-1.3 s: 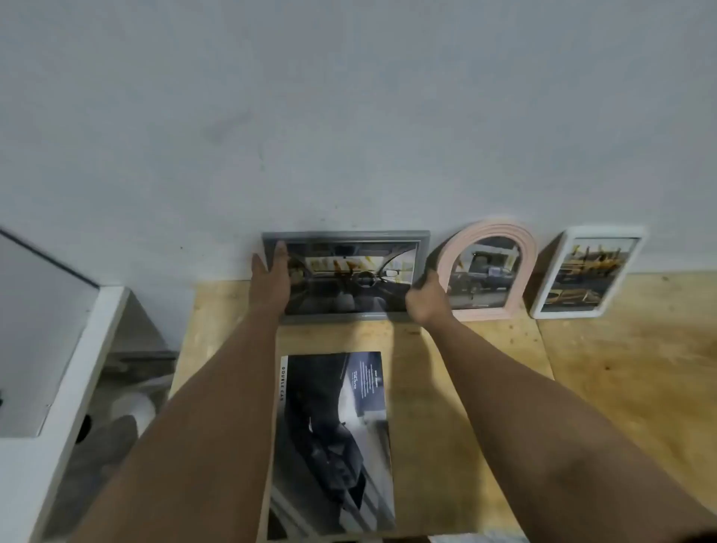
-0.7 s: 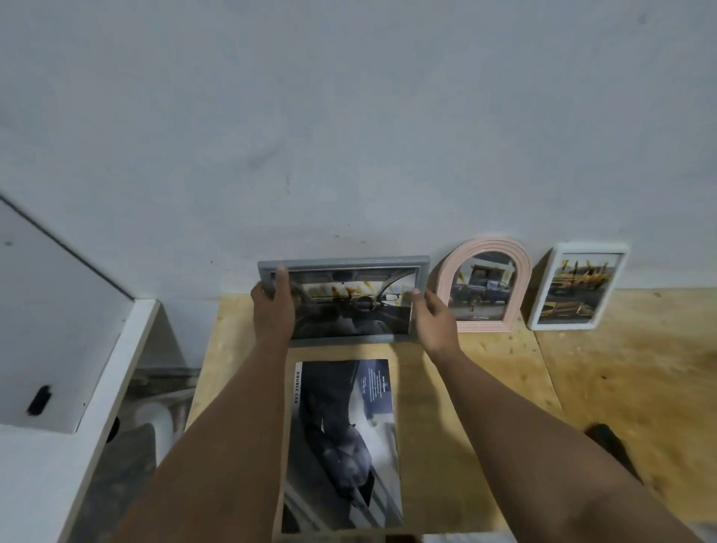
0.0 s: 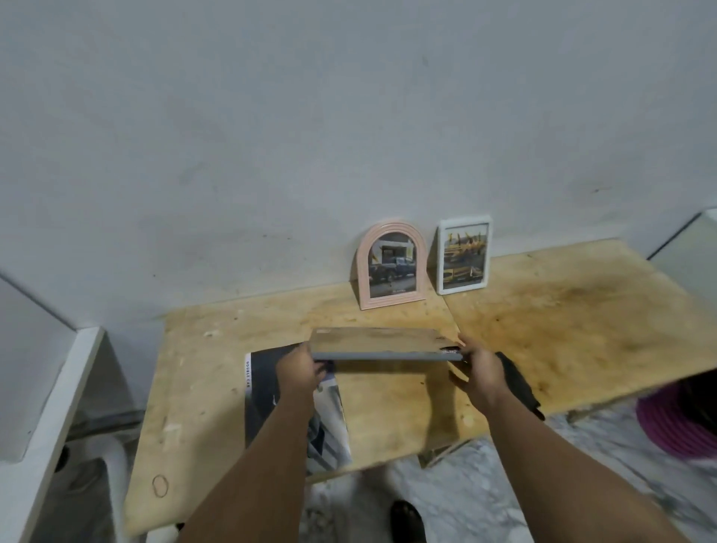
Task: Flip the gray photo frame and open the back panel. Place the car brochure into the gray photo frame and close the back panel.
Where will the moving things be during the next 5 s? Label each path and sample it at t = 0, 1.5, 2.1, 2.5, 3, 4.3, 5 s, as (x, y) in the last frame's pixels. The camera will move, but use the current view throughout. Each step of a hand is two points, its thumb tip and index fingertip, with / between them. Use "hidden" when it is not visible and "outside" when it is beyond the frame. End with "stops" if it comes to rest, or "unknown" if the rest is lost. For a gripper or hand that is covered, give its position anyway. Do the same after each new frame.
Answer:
gray photo frame: (387, 349) (399, 382) (397, 378) (399, 377) stops
brown cardboard back panel: (383, 339) (401, 376) (402, 370) (402, 371) (403, 370) (509, 322) (509, 332)
black cloth: (520, 384) (520, 384) (520, 384) (520, 384) (520, 384) (520, 384) (500, 378)
left hand: (310, 349)/(316, 353) (332, 431)/(336, 414) (335, 426)/(337, 415) (337, 423)/(336, 408) (337, 427)/(337, 405) (350, 434)/(345, 419) (348, 428)/(342, 416)
right hand: (463, 351)/(456, 338) (468, 385)/(436, 360) (452, 377)/(450, 355) (457, 362)/(452, 371) (459, 361)/(457, 370) (572, 318)/(579, 323) (505, 390)/(505, 369)

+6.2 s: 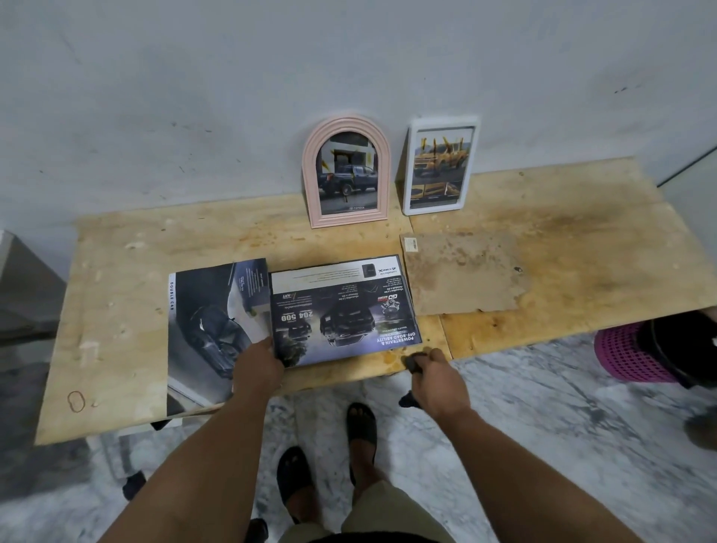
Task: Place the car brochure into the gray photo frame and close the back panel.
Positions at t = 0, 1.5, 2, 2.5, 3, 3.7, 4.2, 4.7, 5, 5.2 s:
car brochure page with white strip: (344, 311) (344, 311) (344, 311) (346, 309) (352, 300) (234, 246) (83, 311) (100, 362) (103, 357) (93, 357)
black cloth: (414, 377) (447, 323) (449, 330) stops
left hand: (270, 360)/(274, 337) (272, 362)/(274, 343) (282, 350)/(276, 329) (305, 357)/(280, 328) (306, 337)/(282, 333) (154, 255)/(171, 298) (11, 356)/(19, 352) (66, 426)/(63, 454) (80, 386)/(65, 393) (144, 363)/(137, 339)
right hand: (419, 371)/(412, 361) (431, 341)/(446, 319) (382, 286)/(396, 266) (378, 301)/(395, 271) (386, 269)/(382, 261) (228, 210)/(219, 201) (119, 255)/(125, 252) (127, 296)/(128, 272) (170, 277)/(172, 250) (207, 307)/(208, 262)

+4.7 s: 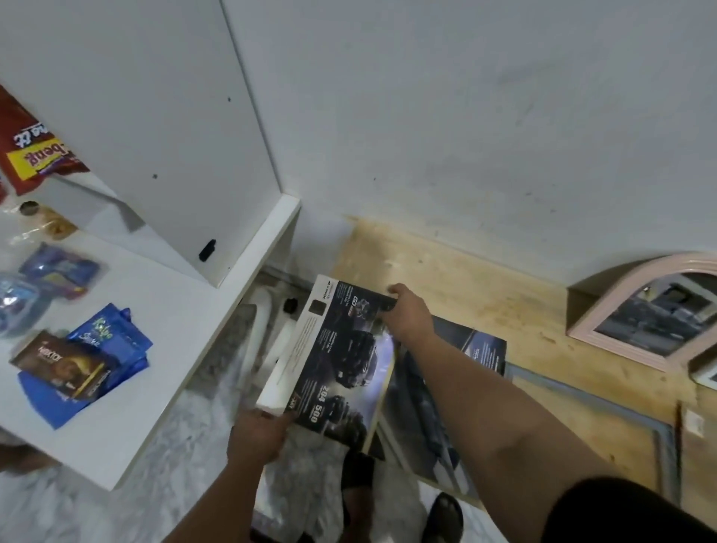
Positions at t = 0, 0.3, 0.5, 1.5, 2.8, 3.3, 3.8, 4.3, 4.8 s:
brown cardboard back panel: (700, 465) (700, 465) (700, 465) (700, 465) (700, 465) (700, 465) (700, 465) (700, 465) outside
Hilux Travo brochure page with car seat picture: (437, 403) (438, 404) (437, 400) (443, 404) (571, 444) (575, 452) (578, 454) stops
left hand: (297, 410)/(283, 431) (327, 385)/(310, 381) (380, 394)/(376, 363) (382, 386)/(375, 371) (510, 435)/(503, 417) (521, 445)/(504, 420) (526, 458)/(520, 424) (533, 452)/(519, 418) (534, 445)/(524, 430)
right hand: (382, 316)/(388, 292) (431, 322)/(439, 295) (446, 369)/(459, 321) (475, 348)/(470, 329) (677, 503)/(677, 492) (672, 505)/(672, 496) (665, 497)/(657, 468) outside outside

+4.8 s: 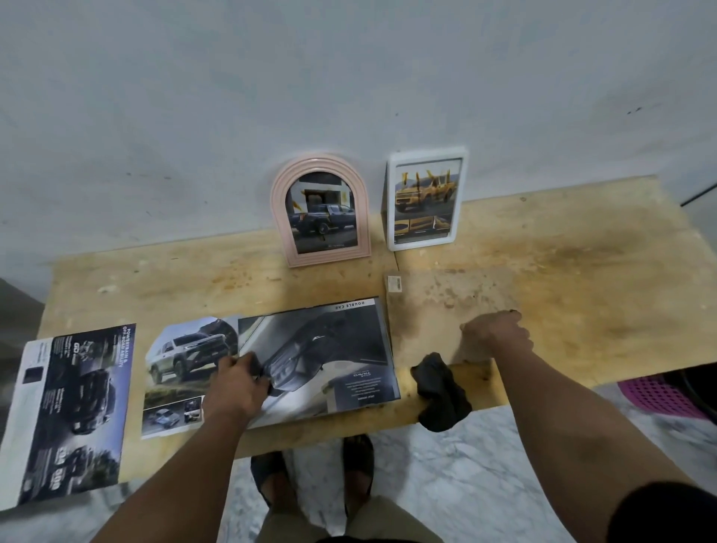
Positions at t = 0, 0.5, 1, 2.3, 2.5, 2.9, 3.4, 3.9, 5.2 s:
brown cardboard back panel: (455, 317) (455, 316) (467, 299) (319, 352) (320, 356) (318, 360) (315, 358) (316, 359) (321, 361)
left hand: (267, 378)/(259, 370) (268, 379)/(259, 367) (277, 378)/(262, 372) (248, 400)/(248, 389) (251, 406)/(246, 394) (260, 422)/(250, 392) (269, 425)/(250, 386) (263, 422)/(250, 388) (280, 404)/(264, 361)
right hand: (462, 327)/(514, 324) (467, 326)/(535, 332) (528, 313)/(540, 313) (374, 380)/(387, 366) (377, 386)/(391, 359) (374, 384)/(390, 359) (363, 381)/(390, 353) (357, 384)/(390, 352) (349, 384)/(348, 338)

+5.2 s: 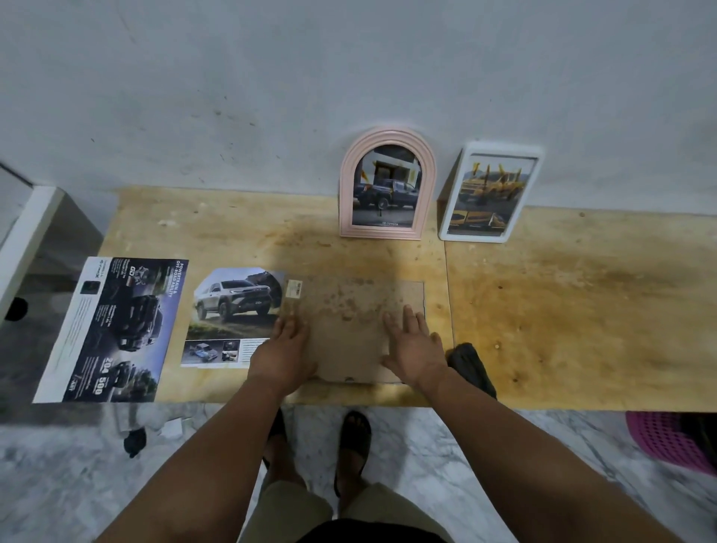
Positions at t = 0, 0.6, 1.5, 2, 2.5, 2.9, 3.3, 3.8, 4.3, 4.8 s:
gray photo frame: (355, 333) (355, 333) (355, 333) (355, 333) (355, 333) (355, 333) (355, 333) (355, 333) (354, 334) (380, 296)
left hand: (314, 361)/(305, 319) (319, 380)/(304, 324) (338, 329)/(320, 292) (332, 330)/(320, 295) (315, 355)/(299, 310) (318, 352)/(302, 309) (295, 372)/(292, 331) (286, 381)/(289, 350) (297, 396)/(302, 354) (300, 301)/(299, 303)
right hand: (383, 357)/(389, 313) (384, 361)/(387, 313) (354, 347)/(367, 294) (353, 347)/(370, 295) (357, 354)/(387, 305) (373, 347)/(386, 300) (376, 372)/(398, 324) (384, 357)/(400, 326) (393, 339)/(419, 331) (467, 284)/(454, 302)

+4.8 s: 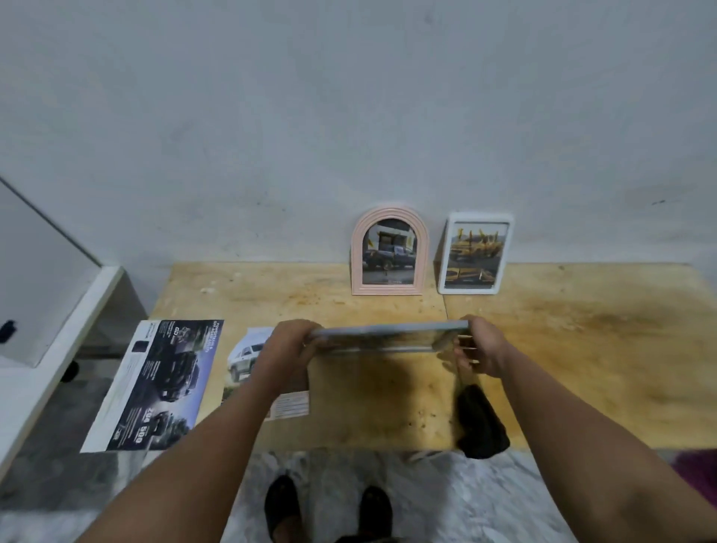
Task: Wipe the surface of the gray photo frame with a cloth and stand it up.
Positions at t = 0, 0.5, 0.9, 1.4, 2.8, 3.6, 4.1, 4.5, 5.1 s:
gray photo frame: (389, 335) (377, 353) (379, 361) (379, 356) (354, 371) (375, 370) (377, 373) (375, 367) (375, 367)
Hilux Travo brochure page with car seat picture: (389, 340) (377, 353) (379, 361) (379, 356) (355, 369) (376, 369) (375, 373) (371, 365) (371, 365)
black cloth: (479, 422) (479, 422) (479, 422) (479, 422) (476, 422) (473, 374) (428, 374) (378, 358) (337, 348)
left hand: (324, 337)/(322, 341) (313, 297)/(311, 307) (312, 297)/(312, 312) (311, 307)/(325, 320) (293, 361)/(307, 365) (323, 368)/(318, 375) (329, 404)/(320, 384) (340, 428)/(319, 380) (336, 412)/(312, 360)
right hand: (461, 322)/(453, 339) (450, 318)/(438, 325) (449, 322)/(442, 329) (453, 339)/(445, 347) (459, 419)/(490, 415) (464, 365)/(463, 373) (437, 383)/(429, 369) (377, 344)/(374, 343) (333, 354)/(336, 345)

